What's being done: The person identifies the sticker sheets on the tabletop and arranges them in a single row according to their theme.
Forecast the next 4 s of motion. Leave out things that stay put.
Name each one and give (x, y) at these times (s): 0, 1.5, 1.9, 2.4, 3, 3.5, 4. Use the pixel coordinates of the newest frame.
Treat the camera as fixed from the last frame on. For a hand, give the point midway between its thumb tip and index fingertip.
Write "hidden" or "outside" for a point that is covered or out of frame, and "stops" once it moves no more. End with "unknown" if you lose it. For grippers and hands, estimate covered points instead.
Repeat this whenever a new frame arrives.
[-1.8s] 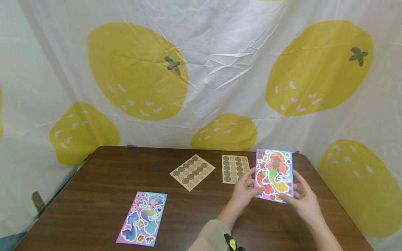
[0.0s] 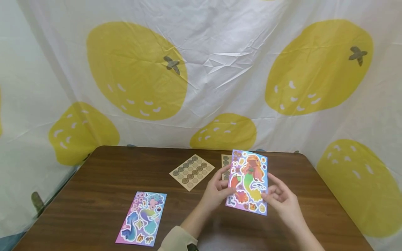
orange-haired mermaid sticker sheet: (248, 182) (221, 193) (216, 196) (209, 200) (203, 206) (200, 212) (197, 215)
left hand: (234, 174) (209, 182) (203, 186) (198, 191) (192, 195) (189, 200) (186, 204)
right hand: (263, 180) (237, 189) (232, 192) (226, 195) (221, 199) (218, 204) (215, 205)

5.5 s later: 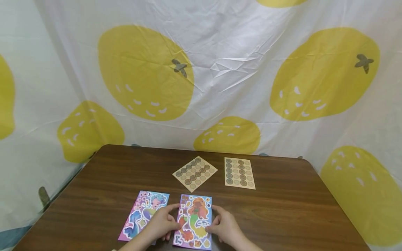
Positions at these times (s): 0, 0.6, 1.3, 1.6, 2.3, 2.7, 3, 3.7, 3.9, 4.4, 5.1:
left hand: (184, 210) (185, 211) (186, 210) (186, 210) (187, 210) (188, 207) (189, 204) (187, 192) (187, 189) (188, 180) (186, 168)
right hand: (210, 212) (210, 212) (209, 212) (209, 212) (209, 211) (211, 209) (212, 205) (214, 194) (215, 190) (216, 182) (214, 177)

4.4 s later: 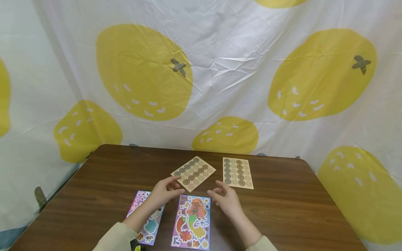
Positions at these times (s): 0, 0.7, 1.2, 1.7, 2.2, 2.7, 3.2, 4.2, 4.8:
left hand: (186, 180) (185, 168) (183, 164) (186, 161) (185, 162) (185, 162) (187, 163) (190, 166) (192, 166)
right hand: (214, 182) (213, 177) (209, 175) (208, 173) stops

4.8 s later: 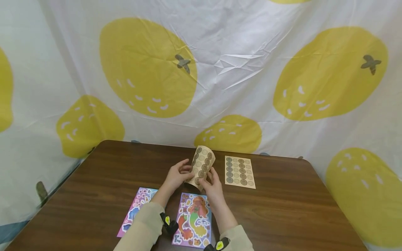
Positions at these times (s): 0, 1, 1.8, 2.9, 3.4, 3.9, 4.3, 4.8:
tan sheet of round stickers: (201, 167) (205, 167) (208, 170) (219, 175) (223, 180) (230, 188) (234, 195) (240, 201)
left hand: (194, 164) (197, 164) (198, 165) (206, 169) (211, 172) (216, 178) (219, 183) (224, 186)
right hand: (208, 170) (213, 168) (223, 169) (234, 173) (240, 177) (246, 183) (250, 188) (256, 193)

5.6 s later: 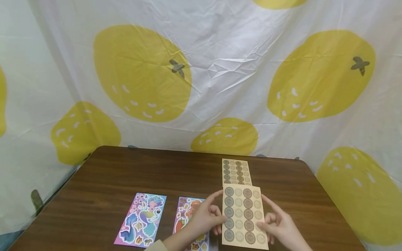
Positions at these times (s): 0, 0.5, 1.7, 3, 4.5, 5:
tan sheet of round stickers: (244, 215) (244, 219) (249, 226) stops
left hand: (227, 200) (228, 204) (233, 210) (235, 214) (237, 213) (238, 212)
right hand: (258, 204) (258, 209) (260, 214) (261, 216) (261, 215) (262, 210)

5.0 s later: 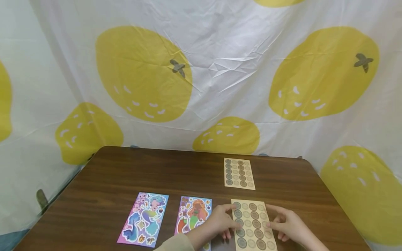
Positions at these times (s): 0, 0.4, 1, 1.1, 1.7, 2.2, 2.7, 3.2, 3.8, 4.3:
left hand: (241, 211) (238, 204) (230, 185) (229, 181) (228, 173) (226, 170) (227, 169) stops
right hand: (264, 209) (264, 205) (263, 191) (262, 189) (257, 176) (255, 171) (252, 171) stops

